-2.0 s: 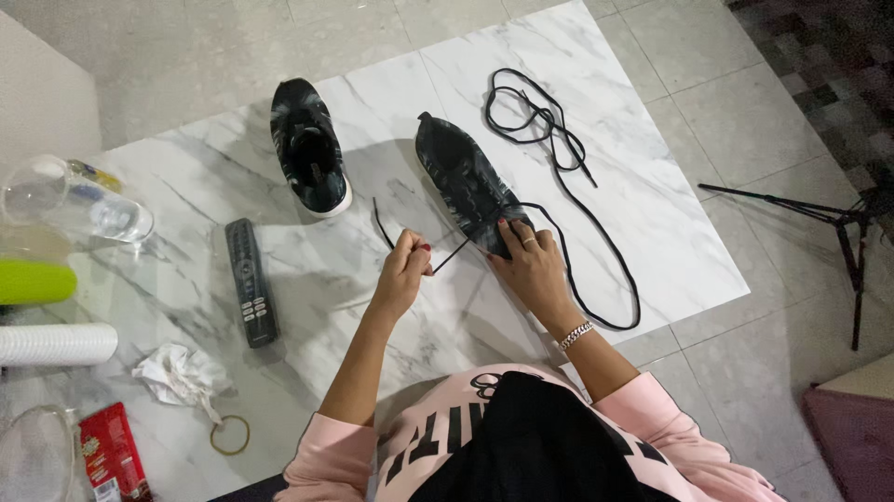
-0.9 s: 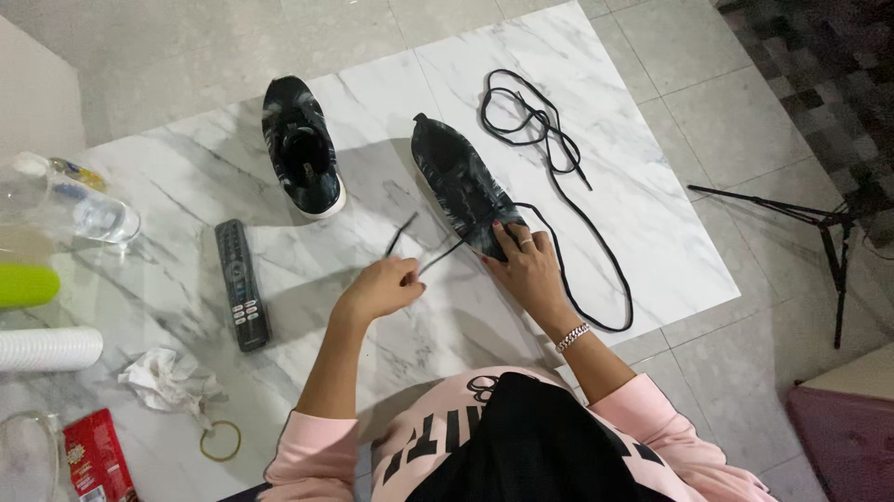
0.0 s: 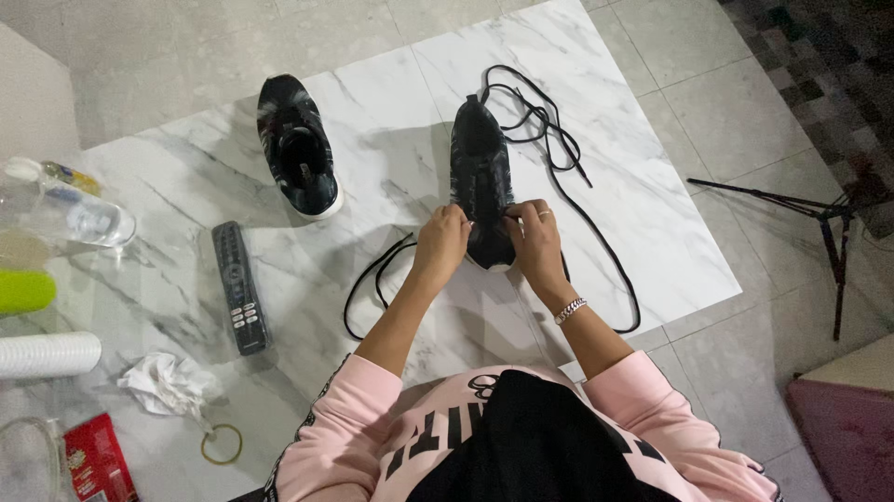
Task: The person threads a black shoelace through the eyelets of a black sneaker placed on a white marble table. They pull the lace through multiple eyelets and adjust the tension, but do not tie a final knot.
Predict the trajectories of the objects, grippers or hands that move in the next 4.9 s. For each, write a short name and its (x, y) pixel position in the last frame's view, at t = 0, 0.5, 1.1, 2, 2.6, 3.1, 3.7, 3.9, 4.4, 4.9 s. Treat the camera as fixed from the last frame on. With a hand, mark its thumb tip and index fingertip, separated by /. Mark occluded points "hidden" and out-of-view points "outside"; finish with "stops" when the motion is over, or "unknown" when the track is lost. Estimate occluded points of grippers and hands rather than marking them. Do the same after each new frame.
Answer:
black sneaker: (482, 184) (483, 187) (487, 184) stops
black shoelace: (564, 272) (597, 237) (537, 214) (572, 310) (549, 277) (555, 282) (553, 294) (615, 343) (598, 344) (588, 339)
left hand: (471, 222)/(460, 221) (469, 230)/(471, 225) (470, 225)/(464, 216) (479, 227)/(473, 221) (490, 235)/(483, 211) (507, 246)/(515, 210) (484, 222)/(473, 195) (479, 224)/(467, 218) (471, 228)/(465, 220) (455, 234)/(457, 228)
right hand: (508, 221)/(513, 213) (524, 211)/(523, 209) (525, 217)/(527, 206) (526, 215)/(531, 211) (537, 216)/(526, 230) (527, 226)/(521, 232) (544, 227)/(548, 215) (504, 251)/(500, 239) (496, 270)/(486, 242) (495, 274)/(487, 246)

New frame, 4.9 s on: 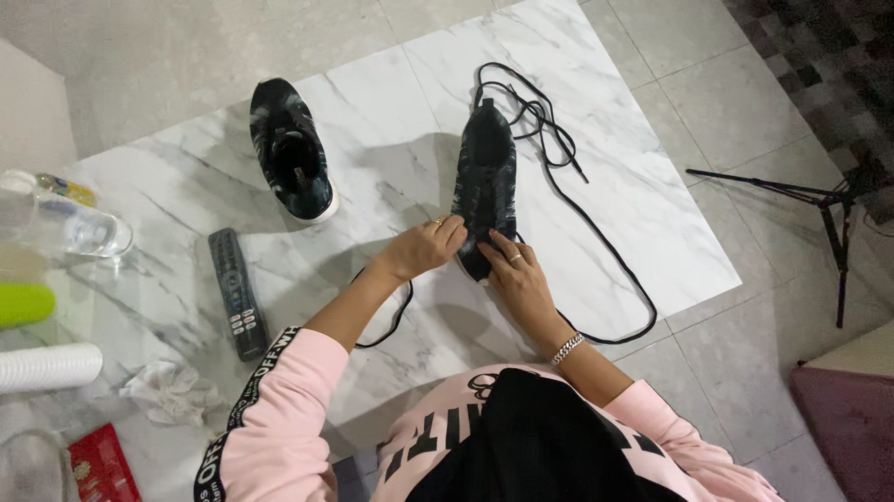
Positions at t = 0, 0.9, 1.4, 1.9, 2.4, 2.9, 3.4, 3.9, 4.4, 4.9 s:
black shoelace: (587, 336) (559, 296) (533, 238) (531, 237) (513, 274) (569, 269) (528, 259) (532, 154) (529, 196) (529, 196)
left hand: (450, 236)/(452, 229) (457, 223)/(447, 216) (382, 238)/(373, 229) (391, 218)/(387, 215) (467, 189)/(474, 188) (476, 197)/(481, 195) (479, 176)/(505, 188) (452, 182)/(459, 198) (467, 151)/(479, 160) (445, 140)/(456, 147)
right hand: (492, 274)/(482, 246) (490, 280)/(480, 244) (566, 187)/(571, 179) (547, 171)/(550, 171) (499, 205)/(493, 203) (487, 210)/(479, 211) (498, 167)/(489, 174) (723, 106)/(714, 106) (567, 163)/(567, 151) (491, 234)/(489, 224)

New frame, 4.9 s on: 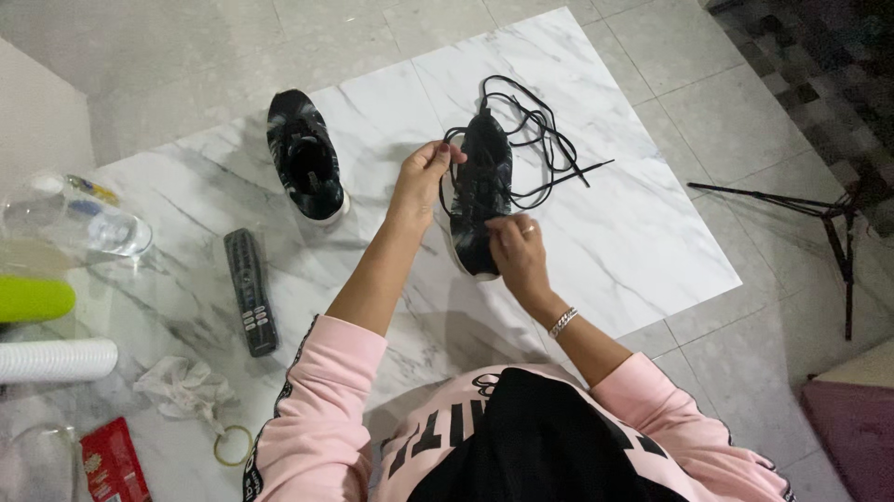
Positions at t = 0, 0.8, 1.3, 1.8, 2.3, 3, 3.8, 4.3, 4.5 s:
black shoelace: (531, 199) (522, 213) (527, 211) (527, 213) (525, 214) (526, 218) (526, 222) (529, 222) (527, 189)
left hand: (449, 146)/(460, 153) (475, 177)/(479, 172) (465, 225)/(461, 215) (457, 220)/(450, 213) (466, 224)/(459, 220) (451, 224)/(450, 230) (464, 227)/(462, 220) (492, 239)/(439, 199) (501, 257)/(440, 206)
right hand: (493, 236)/(492, 225) (510, 157)/(504, 154) (521, 151)/(517, 158) (517, 161)/(514, 170) (510, 161)/(505, 171) (509, 173)/(507, 179) (517, 172)/(510, 182) (519, 169)/(514, 175) (543, 116)/(539, 125)

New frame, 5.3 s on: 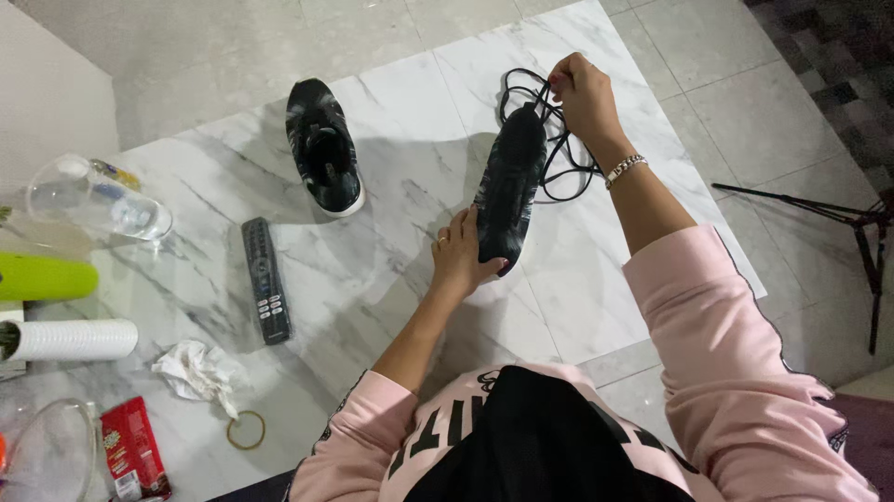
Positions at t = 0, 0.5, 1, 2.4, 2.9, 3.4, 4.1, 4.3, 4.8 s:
black shoelace: (553, 156) (545, 194) (559, 197) (473, 211) (466, 215) (439, 219) (429, 224) (424, 233) (439, 223)
left hand: (505, 265)/(471, 207) (485, 219)/(471, 201) (486, 208)/(479, 210) (396, 172)/(398, 178) (370, 160)/(379, 158) (505, 199)/(506, 205) (288, 107)/(308, 111) (293, 115)/(318, 121) (485, 248)/(494, 254)
right hand: (559, 74)/(557, 82) (555, 154)/(562, 151) (541, 220)/(550, 223) (511, 224)/(526, 207) (513, 222)/(520, 207) (498, 246)/(500, 237) (495, 253)/(492, 246) (494, 253)/(490, 244) (514, 204)/(494, 207)

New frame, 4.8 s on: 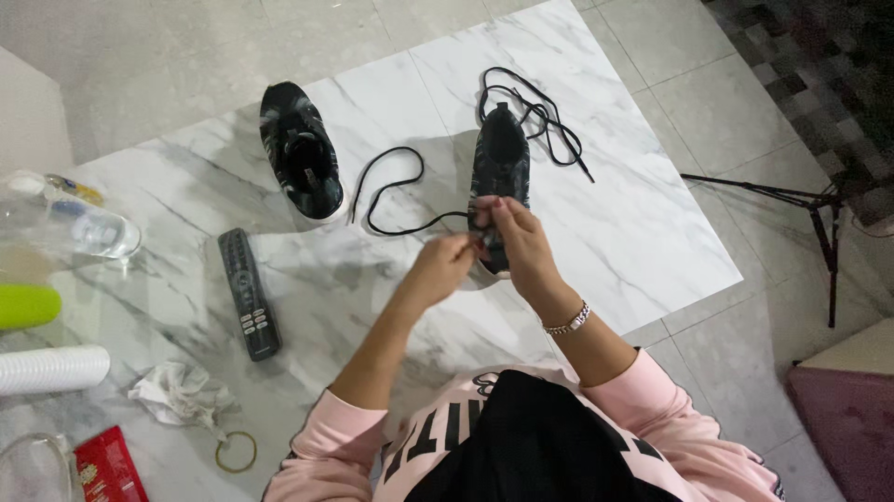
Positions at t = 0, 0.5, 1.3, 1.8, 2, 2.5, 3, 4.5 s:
black shoelace: (426, 226) (431, 251) (429, 245) (459, 283) (457, 282) (457, 279) (458, 280) (466, 281)
left hand: (473, 249)/(481, 255) (490, 288)/(496, 293) (497, 233)/(473, 198) (496, 220)/(511, 214) (500, 219)/(509, 213) (500, 218)/(505, 213) (500, 219)/(506, 212) (496, 216)/(498, 221)
right hand: (500, 204)/(480, 207) (536, 214)/(522, 211) (520, 233)/(522, 228) (523, 244)/(528, 238) (521, 242)/(525, 237) (519, 239)/(522, 234) (517, 234)/(520, 232) (515, 232)/(517, 228)

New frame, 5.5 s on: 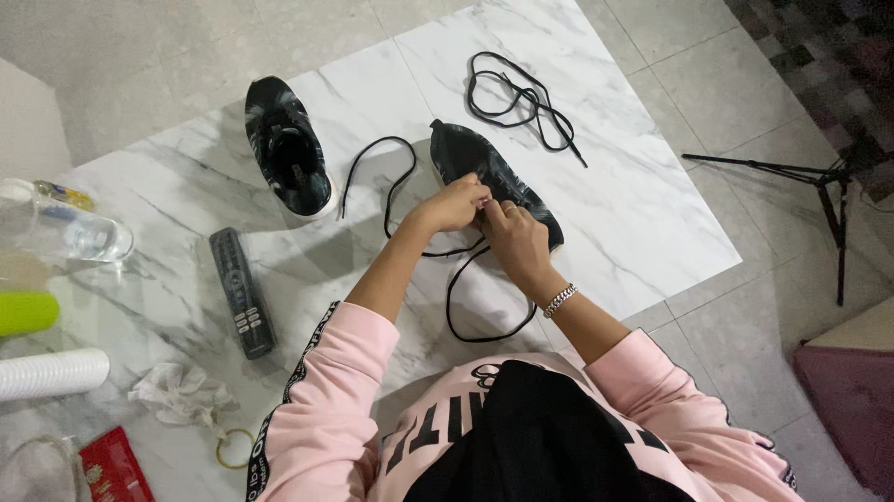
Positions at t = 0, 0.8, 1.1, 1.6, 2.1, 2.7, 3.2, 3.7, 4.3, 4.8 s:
black shoelace: (455, 276) (444, 307) (473, 334) (474, 256) (442, 248) (448, 273) (445, 246) (412, 193) (378, 239) (374, 235)
left hand: (477, 201)/(486, 203) (469, 208)/(467, 201) (488, 209)/(478, 204) (459, 196)/(455, 198) (353, 176)/(352, 178) (472, 221)/(467, 200) (428, 190)/(423, 189) (349, 175)/(341, 174) (475, 219)/(473, 210) (442, 200)/(439, 195)
right hand: (481, 220)/(491, 205) (492, 195)/(494, 195) (498, 194)/(494, 194) (504, 245)/(521, 205) stops

